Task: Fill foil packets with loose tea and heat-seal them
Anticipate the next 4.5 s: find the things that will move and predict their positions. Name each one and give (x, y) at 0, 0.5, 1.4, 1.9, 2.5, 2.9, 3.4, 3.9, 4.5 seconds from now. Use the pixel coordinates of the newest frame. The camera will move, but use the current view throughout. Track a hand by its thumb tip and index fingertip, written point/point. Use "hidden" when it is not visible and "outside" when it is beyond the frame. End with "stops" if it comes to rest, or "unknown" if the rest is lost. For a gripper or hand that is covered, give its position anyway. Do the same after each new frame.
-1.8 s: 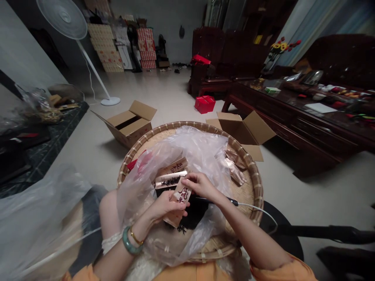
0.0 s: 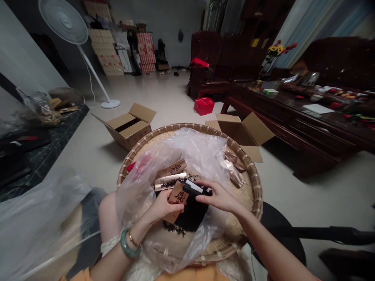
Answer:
copper foil tea packet: (175, 202) (176, 207) (176, 208) (177, 203) (177, 207) (175, 199) (184, 209) (231, 164) (231, 153)
black corded heat sealer: (200, 191) (196, 190) (196, 190) (201, 186) (197, 186) (207, 187) (208, 192) (209, 197) (209, 197)
left hand: (186, 207)/(183, 198) (189, 210)/(185, 200) (188, 204)/(186, 199) (175, 185)/(187, 195) (179, 185)/(189, 194) (175, 181)/(184, 187) (190, 186)/(189, 188) (174, 174)/(176, 171) (171, 182)/(172, 177)
right hand: (195, 198)/(192, 184) (190, 193)/(186, 186) (189, 192)/(187, 187) (193, 187)/(189, 180) (190, 188)/(188, 183) (202, 192)/(201, 182) (190, 188)/(191, 192) (244, 162)/(244, 162) (187, 190)/(184, 185)

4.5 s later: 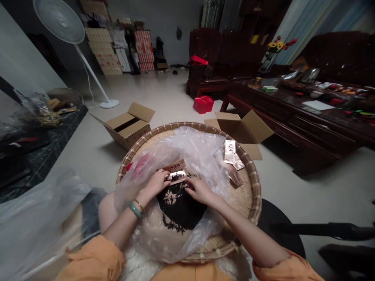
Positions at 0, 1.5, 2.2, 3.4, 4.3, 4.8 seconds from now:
copper foil tea packet: hidden (176, 172) (186, 165) (175, 194) (181, 193) (166, 186)
left hand: (170, 181)/(171, 176) (166, 177)/(168, 177) (171, 168)/(170, 160) (179, 187)/(178, 190) (182, 201)/(186, 185) (171, 194)/(166, 180)
right hand: (186, 189)/(183, 184) (182, 174)/(180, 173) (187, 168)/(188, 167) (181, 200)/(179, 197) (186, 188)/(175, 190) (192, 210)/(186, 194)

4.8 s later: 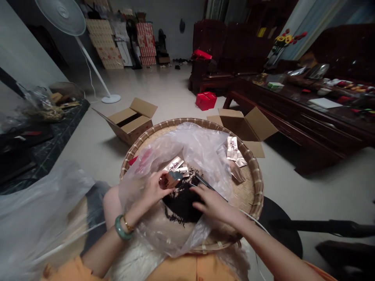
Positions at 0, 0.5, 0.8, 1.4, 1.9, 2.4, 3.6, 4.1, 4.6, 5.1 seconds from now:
copper foil tea packet: (169, 180) (164, 178) (167, 177) (169, 180) (169, 182) (168, 180) (175, 183) (175, 196) (173, 197) (176, 201)
black corded heat sealer: (208, 187) (208, 187) (208, 187) (208, 187) (208, 187) (208, 187) hidden hidden (205, 189) (196, 184)
left hand: (174, 188)/(169, 174) (170, 185)/(165, 172) (171, 186)/(166, 172) (172, 188)/(169, 174) (174, 188)/(171, 174) (173, 186)/(168, 173) (179, 189)/(172, 172) (181, 188)/(182, 187) (183, 188)/(182, 181) (187, 197)/(185, 185)
right hand: (195, 204)/(189, 188) (179, 219)/(170, 186) (181, 219)/(172, 207) (189, 185)/(183, 181) (176, 181)/(168, 174) (184, 218)/(175, 203) (178, 180)/(178, 179) (183, 178)/(186, 179) (202, 195)/(199, 178) (196, 192)/(192, 179)

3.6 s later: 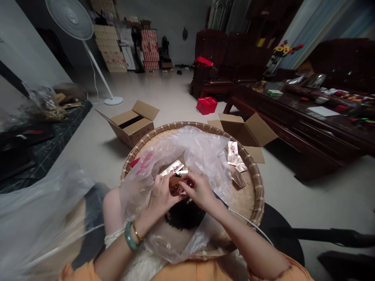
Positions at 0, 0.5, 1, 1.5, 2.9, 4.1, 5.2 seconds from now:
copper foil tea packet: (176, 186) (176, 199) (174, 200) (177, 204) (179, 199) (178, 199) (234, 153)
black corded heat sealer: hidden hidden (206, 193) (198, 187) (195, 183) (200, 185) (206, 193)
left hand: (180, 192)/(174, 175) (183, 191)/(183, 190) (185, 191)/(184, 184) (189, 200)/(186, 188) (185, 188)/(184, 181) (183, 198)/(184, 198) (173, 176)/(171, 171)
right hand: (180, 183)/(180, 182) (185, 181)/(188, 183) (203, 199)/(200, 182) (198, 196)/(193, 182) (193, 190)/(190, 182) (196, 190)/(192, 184) (209, 198)/(206, 187)

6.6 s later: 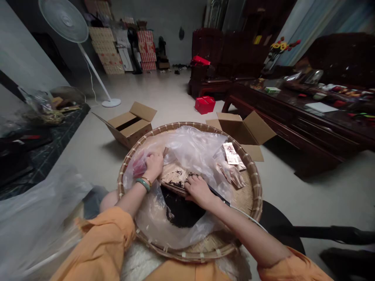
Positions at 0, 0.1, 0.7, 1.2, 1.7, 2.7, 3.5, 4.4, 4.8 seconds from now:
copper foil tea packet: (165, 153) (168, 154) (165, 150) (160, 154) (174, 156) (210, 160) (158, 178) (166, 192) (174, 202)
stack of empty foil packets: (175, 188) (177, 191) (199, 188) (202, 198) (236, 196) (274, 188) (187, 166) (177, 171) (168, 174)
black corded heat sealer: (213, 192) (213, 192) (208, 185) (212, 189) (243, 201) (265, 191) (194, 167) (195, 170) (195, 170)
left hand: (161, 161)/(161, 157) (163, 160)/(162, 160) (170, 155)/(165, 160) (158, 161)/(157, 162) unknown
right hand: (185, 196)/(186, 188) (186, 195)/(190, 191) (212, 190)/(212, 192) (213, 204)/(216, 206) (247, 202)/(242, 196) (278, 203)/(272, 196) (199, 170)/(199, 172) (174, 177)/(169, 173) (179, 186)/(173, 173)

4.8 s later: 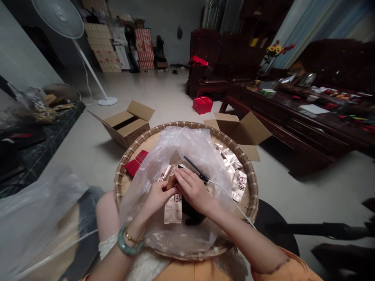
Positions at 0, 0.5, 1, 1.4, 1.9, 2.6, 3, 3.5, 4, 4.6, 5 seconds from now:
copper foil tea packet: (173, 201) (177, 208) (180, 187) (178, 200) (184, 192) (169, 185) (169, 184) (174, 185) (178, 188) stops
left hand: (177, 189)/(174, 192) (183, 194)/(182, 197) (170, 189)/(175, 187) (171, 185)/(175, 189) (176, 196)/(184, 182) (169, 190)/(168, 178) (168, 191)/(167, 179) (170, 192)/(171, 179) (176, 193)/(179, 181) (180, 193)/(180, 180) (178, 192)/(178, 177)
right hand: (178, 186)/(172, 173) (184, 187)/(184, 189) (184, 194)/(186, 187) (183, 200)/(173, 199) (187, 182)/(172, 194) (207, 219)/(195, 186) (195, 217)/(186, 182) (196, 205)/(190, 196) (192, 189)/(185, 181) (188, 190)/(179, 181) (195, 181)/(190, 177)

